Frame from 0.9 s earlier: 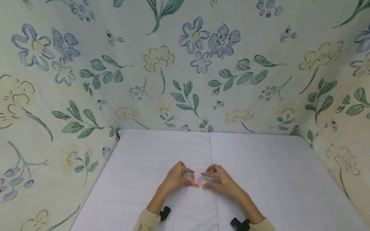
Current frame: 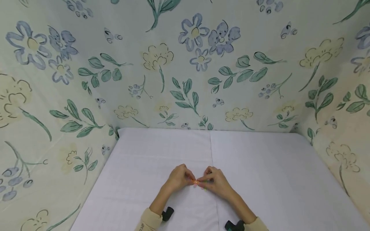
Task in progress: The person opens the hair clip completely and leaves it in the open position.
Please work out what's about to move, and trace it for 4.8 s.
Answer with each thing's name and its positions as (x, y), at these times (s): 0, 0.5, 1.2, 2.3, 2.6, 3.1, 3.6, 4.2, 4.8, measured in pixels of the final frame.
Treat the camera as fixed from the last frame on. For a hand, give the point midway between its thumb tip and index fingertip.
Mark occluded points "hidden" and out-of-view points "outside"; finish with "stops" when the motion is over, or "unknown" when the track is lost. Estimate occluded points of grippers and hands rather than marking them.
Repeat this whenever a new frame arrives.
orange snap hair clip: (196, 182) (196, 182) (198, 176) (198, 161) (198, 159) (198, 156) stops
left hand: (197, 183) (197, 183) (199, 177) (198, 163) (198, 159) stops
right hand: (201, 184) (202, 183) (203, 177) (206, 162) (206, 160) stops

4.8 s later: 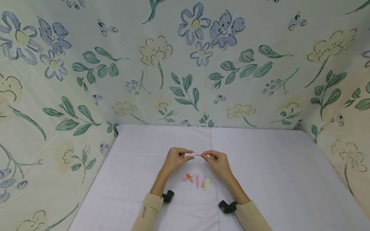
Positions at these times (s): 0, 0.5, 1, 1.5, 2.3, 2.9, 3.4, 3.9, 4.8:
orange snap hair clip: (197, 155) (198, 152) (198, 145) stops
left hand: (196, 156) (197, 153) (197, 146) (197, 147) (188, 150) (190, 167) (196, 177) (199, 180) (202, 173)
right hand: (205, 157) (205, 154) (205, 146) (204, 146) (208, 148) (209, 167) (203, 178) (202, 181) (202, 183)

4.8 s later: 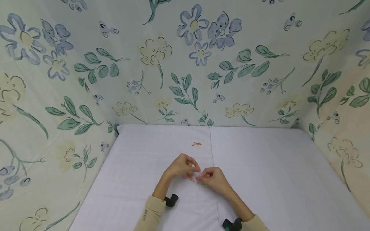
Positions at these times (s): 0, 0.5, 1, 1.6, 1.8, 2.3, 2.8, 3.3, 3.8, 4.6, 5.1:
pink snap hair clip: (197, 176) (199, 172) (201, 171) (200, 164) (201, 163) stops
left hand: (202, 171) (202, 170) (202, 174) (199, 162) (200, 162) (201, 161) (200, 160) (202, 163) (204, 164) (203, 162) (201, 162)
right hand: (201, 181) (201, 175) (205, 170) (207, 168) (208, 168) (207, 167) (205, 166) (208, 165) stops

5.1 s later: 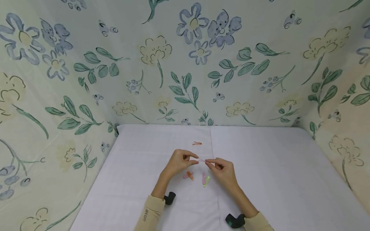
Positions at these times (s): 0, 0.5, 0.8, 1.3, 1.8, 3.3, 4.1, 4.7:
pink snap hair clip: (202, 160) (199, 156) (197, 149) stops
left hand: (201, 161) (199, 157) (197, 150) (196, 149) (195, 148) (192, 175) (196, 177) (200, 179)
right hand: (209, 164) (206, 158) (204, 150) (204, 147) (204, 147) (207, 177) stops

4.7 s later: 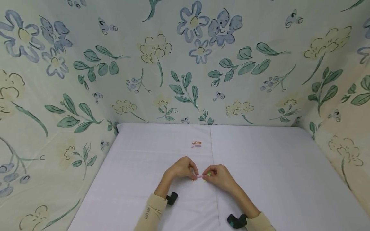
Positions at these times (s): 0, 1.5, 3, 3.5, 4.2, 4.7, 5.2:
pink snap hair clip: (200, 176) (200, 162) (198, 157) stops
left hand: (200, 178) (200, 161) (196, 156) (199, 160) stops
right hand: (206, 178) (207, 164) (204, 160) stops

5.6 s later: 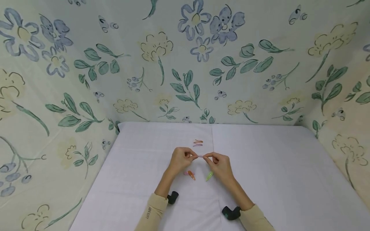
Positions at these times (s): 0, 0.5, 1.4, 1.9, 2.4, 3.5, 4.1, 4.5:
pink snap hair clip: (201, 156) (198, 158) (197, 149) stops
left hand: (200, 157) (198, 159) (197, 150) (197, 150) (194, 154) (190, 174) (193, 175) (193, 176)
right hand: (206, 159) (205, 158) (204, 150) (204, 149) (205, 148) (206, 173) (200, 179) (202, 178)

